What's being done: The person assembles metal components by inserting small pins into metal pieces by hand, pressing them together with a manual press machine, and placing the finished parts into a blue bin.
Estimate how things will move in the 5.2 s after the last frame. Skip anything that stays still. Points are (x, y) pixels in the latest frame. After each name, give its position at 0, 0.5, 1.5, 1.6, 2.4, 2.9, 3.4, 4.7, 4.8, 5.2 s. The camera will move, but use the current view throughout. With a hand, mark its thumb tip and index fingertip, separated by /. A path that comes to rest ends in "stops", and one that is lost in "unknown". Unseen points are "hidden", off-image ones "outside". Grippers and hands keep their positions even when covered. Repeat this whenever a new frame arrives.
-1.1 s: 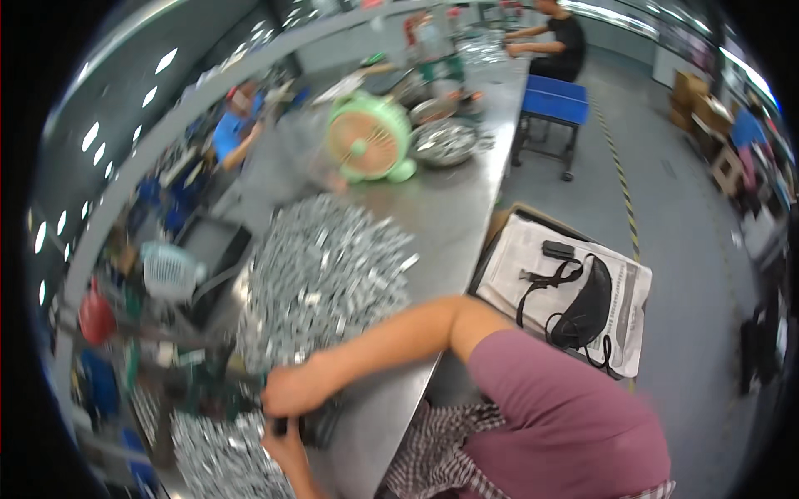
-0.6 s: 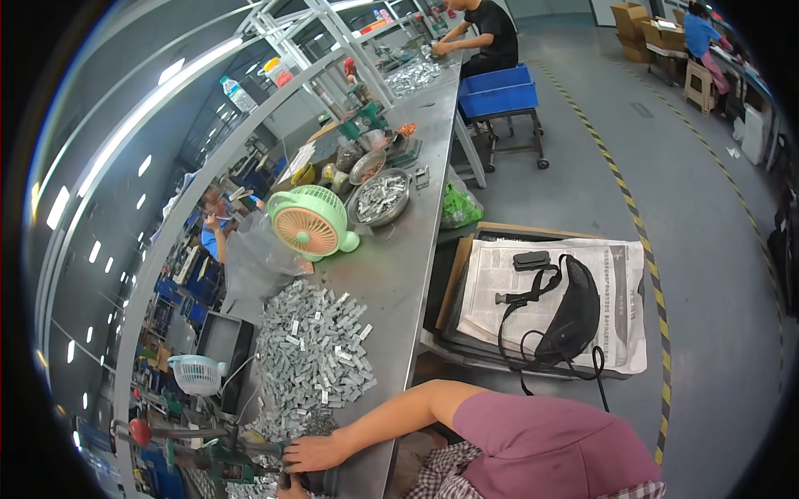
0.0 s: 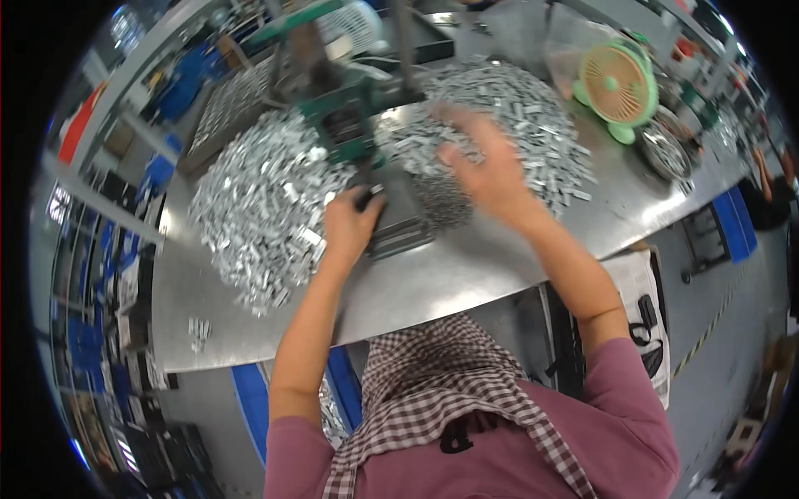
press lever with red ball knob: (402, 27) (494, 90) (420, 48) (420, 48) (420, 48) (445, 10) (446, 38) (369, 16) stops
small black holding jig: (365, 198) (375, 200) (369, 224) (369, 223) (367, 210) (348, 215) (200, 260) (339, 211) (341, 218) (357, 239)
small silver metal piece: hidden hidden (381, 214) (383, 212) (377, 201) (359, 205) (209, 247) hidden hidden hidden
left hand: (380, 198)/(368, 193) (385, 200)/(372, 193) (389, 223)/(380, 208) (389, 222)/(380, 209) (385, 209)/(371, 203) (365, 217)/(352, 207) (204, 267)/(202, 260) (358, 217)/(355, 210) (364, 222)/(366, 214) (386, 242)/(380, 225)
right hand: (444, 146)/(443, 113) (398, 96)/(417, 38) (384, 201)/(385, 195) (387, 203)/(388, 200) (438, 122)/(435, 89) outside outside (492, 257)/(492, 243) (477, 248)/(477, 233) (409, 258)/(403, 236)

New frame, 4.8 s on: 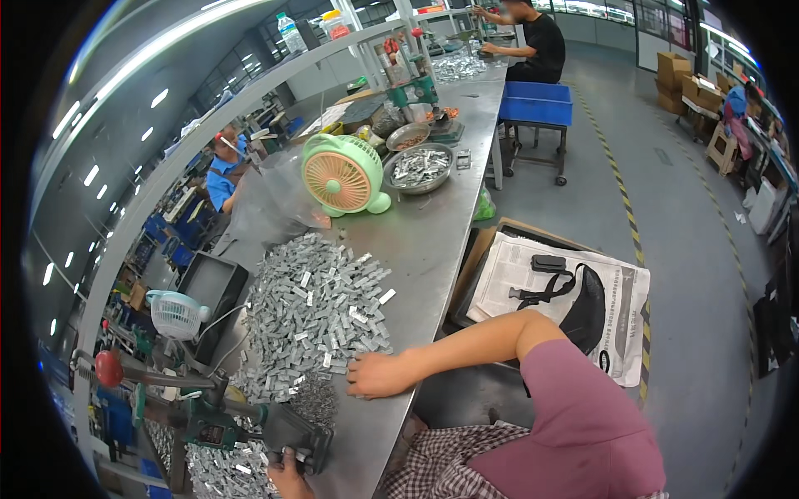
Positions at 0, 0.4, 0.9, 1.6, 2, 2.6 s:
small black holding jig: (276, 458) (294, 464) (292, 472) (286, 452) (286, 449) (295, 442)
left hand: (289, 450)/(288, 443) (309, 452)/(299, 443) (296, 461)/(294, 452) (294, 445)/(287, 439) (293, 443)/(286, 438) (302, 437)/(292, 434)
right hand: (370, 398)/(359, 390) (320, 457)/(305, 448) (306, 459)/(290, 446) (319, 401)/(312, 396) (311, 406)/(309, 402) (296, 425)/(293, 419)

